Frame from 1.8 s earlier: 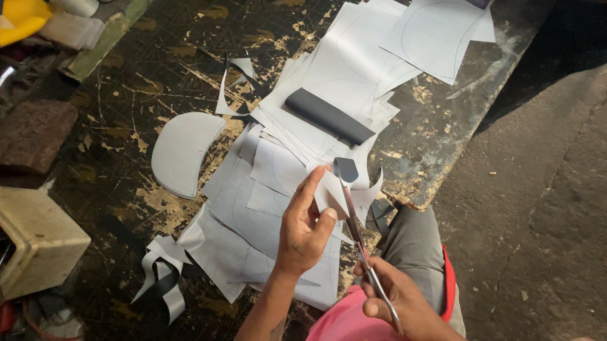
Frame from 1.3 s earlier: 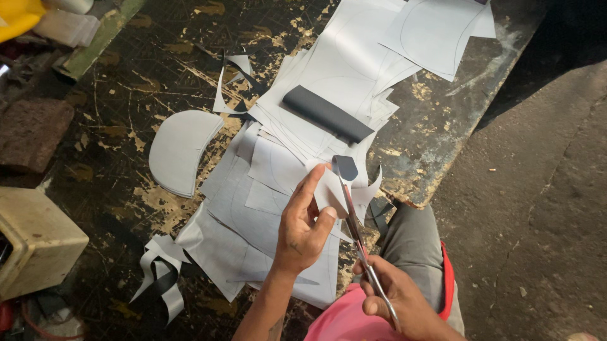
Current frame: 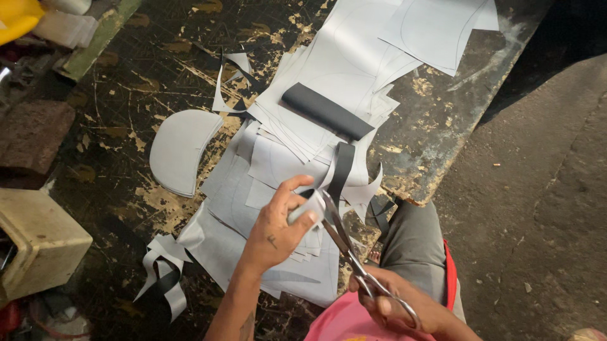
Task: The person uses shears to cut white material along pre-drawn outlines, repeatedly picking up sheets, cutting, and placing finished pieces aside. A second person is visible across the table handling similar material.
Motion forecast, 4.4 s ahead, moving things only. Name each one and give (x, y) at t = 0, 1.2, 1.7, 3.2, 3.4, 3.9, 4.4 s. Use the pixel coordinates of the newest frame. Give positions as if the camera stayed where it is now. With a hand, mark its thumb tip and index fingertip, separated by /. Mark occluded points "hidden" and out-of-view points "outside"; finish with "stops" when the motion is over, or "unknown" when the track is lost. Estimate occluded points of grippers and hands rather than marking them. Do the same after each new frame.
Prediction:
metal shears: (353, 258) (409, 236) (411, 236) (411, 208) (404, 212) (407, 219) (384, 260)
white strip with black backing: (340, 172) (345, 164) (321, 183) (377, 231) (372, 225) (349, 219) (315, 178)
left hand: (312, 214)/(308, 185) (343, 192)/(336, 177) (316, 171)/(312, 166) (349, 260)/(343, 231) (361, 245)/(358, 222) (343, 232)/(326, 191) (321, 197)/(305, 156)
right hand: (382, 304)/(355, 293) (404, 269)/(395, 262) (405, 271)/(398, 263) (374, 249)/(370, 231) (366, 254)/(372, 232) (377, 263)/(385, 244) (401, 319)/(386, 282)

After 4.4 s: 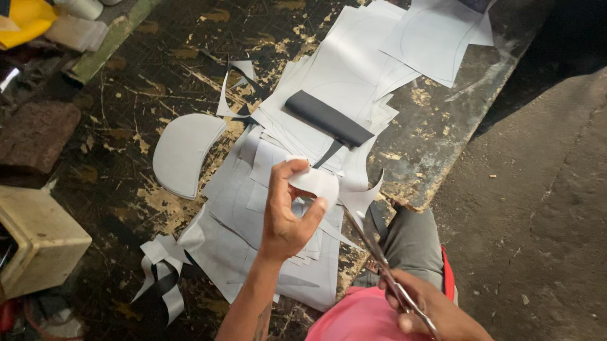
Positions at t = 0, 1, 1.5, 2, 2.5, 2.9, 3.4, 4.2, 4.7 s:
metal shears: (382, 265) (377, 260) (382, 250) (383, 253) (383, 254) (388, 252) (385, 245) (405, 243) (427, 252)
white strip with black backing: (317, 183) (327, 188) (357, 193) (359, 194) (356, 194) (364, 205) (232, 218) (148, 245) (148, 245)
pointed white offcut: (362, 199) (362, 199) (362, 199) (362, 199) (362, 199) (362, 199) (362, 199) (362, 199) (382, 191)
left hand: (322, 201)/(307, 161) (319, 201)/(312, 163) (353, 216)/(346, 156) (356, 215)/(347, 155) (360, 217)/(348, 154) (374, 237)/(360, 169) (238, 250)/(218, 186) (309, 242)/(309, 218) (385, 226)/(383, 202)
right hand: (399, 323)/(384, 288) (393, 317)/(378, 284) (390, 316)/(375, 274) (384, 316)/(374, 277) (372, 308)/(375, 277) (376, 302)/(379, 270) (376, 289)/(378, 268) (392, 278)/(398, 266) (408, 279)/(416, 268)

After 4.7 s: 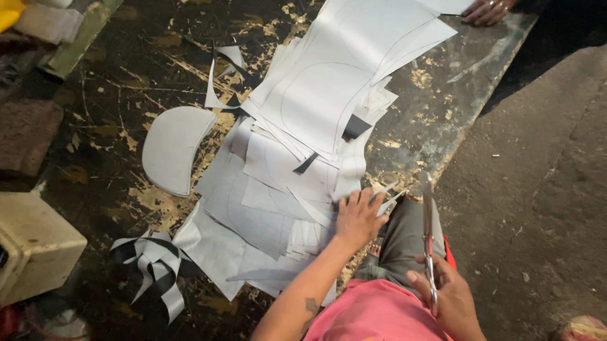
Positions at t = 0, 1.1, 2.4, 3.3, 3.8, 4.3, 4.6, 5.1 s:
metal shears: (429, 248) (425, 248) (417, 252) (414, 254) (419, 256) (419, 253) (418, 246) (422, 254)
large white sheet with drawn outlines: (346, 71) (346, 71) (346, 71) (346, 71) (346, 71) (344, 58) (325, 158) (316, 225)
pointed white offcut: (381, 197) (298, 218) (173, 66) (209, 57) stops
left hand: (384, 220)/(381, 196) (325, 237)/(324, 232) (217, 105)/(204, 85) (268, 122)/(266, 119) (343, 150)/(332, 113) (327, 143)/(325, 140) (311, 249)/(301, 248) (335, 269)/(331, 245)

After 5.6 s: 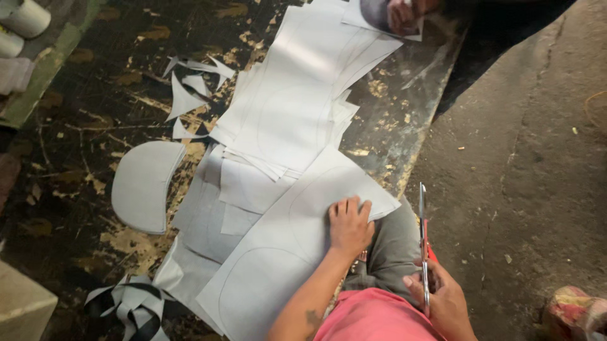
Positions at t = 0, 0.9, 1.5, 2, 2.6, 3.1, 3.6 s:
metal shears: (424, 248) (377, 191) (363, 249) (366, 244) (362, 244) (358, 236) (358, 232)
large white sheet with drawn outlines: (294, 242) (270, 262) (267, 207) (275, 216) (272, 216) (270, 220) (272, 204)
left hand: (373, 223)/(371, 204) (337, 247)/(358, 230) (308, 198)/(311, 188) (328, 210)/(330, 200) (323, 211)/(328, 204) (316, 214)/(327, 199) (320, 215)/(319, 197)
right hand: (407, 278)/(415, 261) (353, 225)/(356, 209) (366, 313)/(351, 262) (366, 308)/(353, 249) (365, 308)/(351, 247) (356, 293)/(352, 251) (351, 285)/(350, 252)

